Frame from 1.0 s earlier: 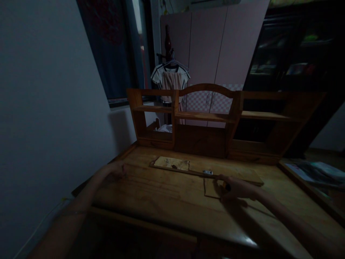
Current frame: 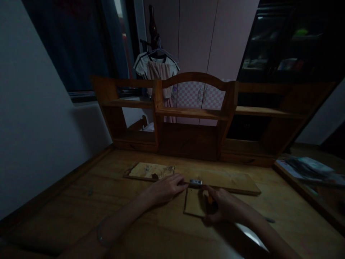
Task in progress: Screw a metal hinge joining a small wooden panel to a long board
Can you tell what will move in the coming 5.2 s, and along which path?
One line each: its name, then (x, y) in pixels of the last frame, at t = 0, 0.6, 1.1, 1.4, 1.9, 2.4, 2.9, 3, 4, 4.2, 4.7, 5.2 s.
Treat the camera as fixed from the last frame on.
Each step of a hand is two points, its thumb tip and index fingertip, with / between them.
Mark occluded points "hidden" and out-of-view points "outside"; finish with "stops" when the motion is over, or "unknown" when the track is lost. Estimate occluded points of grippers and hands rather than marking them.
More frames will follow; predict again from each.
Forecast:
left hand: (183, 189)/(189, 187) (184, 192)/(192, 190) (181, 189)/(189, 188) (180, 187)/(191, 187) (179, 186)/(189, 185) (178, 187)/(191, 187) (182, 192)/(194, 190) (181, 191)/(194, 189) (188, 199)/(190, 188) (188, 198)/(190, 189) (190, 191)/(190, 186) (189, 183)/(189, 181)

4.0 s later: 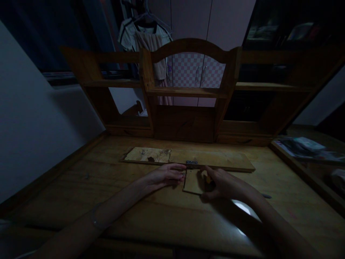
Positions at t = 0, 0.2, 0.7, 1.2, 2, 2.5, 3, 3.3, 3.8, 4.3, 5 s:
left hand: (183, 178)/(186, 168) (183, 177)/(186, 169) (186, 171)/(186, 166) (185, 164)/(184, 162) (185, 163)/(186, 161) (185, 163)/(186, 162) (185, 163)/(186, 162) (185, 163)/(186, 162) (185, 162)/(185, 161) (185, 162)/(185, 161) (186, 164)/(188, 163)
right hand: (205, 200)/(200, 172) (204, 197)/(200, 170) (202, 194)/(199, 168) (202, 194)/(199, 169) (202, 193)/(199, 169) (202, 193)/(199, 168) (200, 193)/(198, 169) (200, 194)/(198, 168) (202, 197)/(198, 170) (200, 195)/(199, 169) (199, 193)/(198, 168)

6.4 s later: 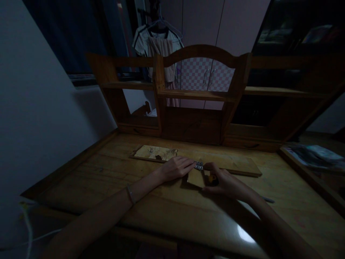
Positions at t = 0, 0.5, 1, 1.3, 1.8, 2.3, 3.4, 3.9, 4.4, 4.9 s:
yellow and black screwdriver: (212, 178) (232, 148) (219, 128) (206, 136) (203, 138) (203, 139) (199, 146) (204, 140) (203, 140) (199, 143)
left hand: (190, 168)/(196, 165) (189, 169)/(193, 168) (187, 173)/(188, 175) (188, 175)/(190, 175) (189, 176)/(190, 175) (189, 176)/(191, 177) stops
right hand: (205, 191)/(204, 168) (226, 152)/(226, 149) (215, 115)/(224, 112) (201, 126)/(208, 124) (200, 127)/(206, 126) (199, 127)/(206, 127) (191, 134)/(201, 134) (198, 126)/(205, 127) (196, 128)/(204, 128) (196, 135)/(199, 130)

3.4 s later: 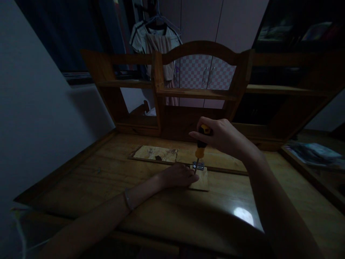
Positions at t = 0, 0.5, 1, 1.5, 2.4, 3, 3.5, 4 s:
yellow and black screwdriver: (201, 147) (206, 140) (205, 140) (201, 143) (204, 142) (200, 141) stops
left hand: (191, 178)/(192, 180) (191, 179)/(192, 179) (191, 179)/(192, 179) (190, 178)/(193, 179) (189, 177)/(191, 174) (193, 186)/(200, 176) stops
right hand: (193, 134)/(203, 134) (200, 126)/(207, 126) (198, 128)/(206, 127) (198, 136)/(201, 130) (202, 132)/(204, 128) (200, 135)/(196, 124) (199, 136)/(196, 123) (197, 133)/(194, 125)

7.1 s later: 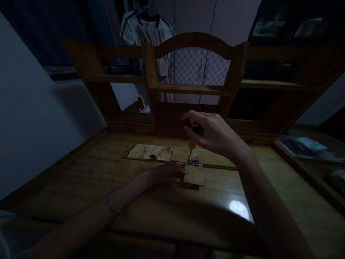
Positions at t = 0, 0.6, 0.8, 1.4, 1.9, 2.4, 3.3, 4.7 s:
right hand: (188, 129)/(183, 122) (192, 130)/(188, 122) (193, 132)/(189, 121) (188, 128)/(185, 121) (188, 127)/(188, 124) (192, 126)/(186, 123) (192, 124)/(195, 125) (196, 124)/(192, 115)

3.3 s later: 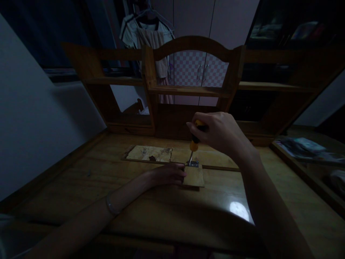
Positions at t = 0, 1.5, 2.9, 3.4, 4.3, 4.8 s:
yellow and black screwdriver: (195, 142) (194, 140) (194, 142) (193, 142) (208, 136) (206, 137)
right hand: (190, 126)/(193, 126) (194, 126)/(190, 117) (189, 127)/(192, 123) (192, 136)/(184, 126) (208, 128)/(203, 121) (204, 129)/(201, 123)

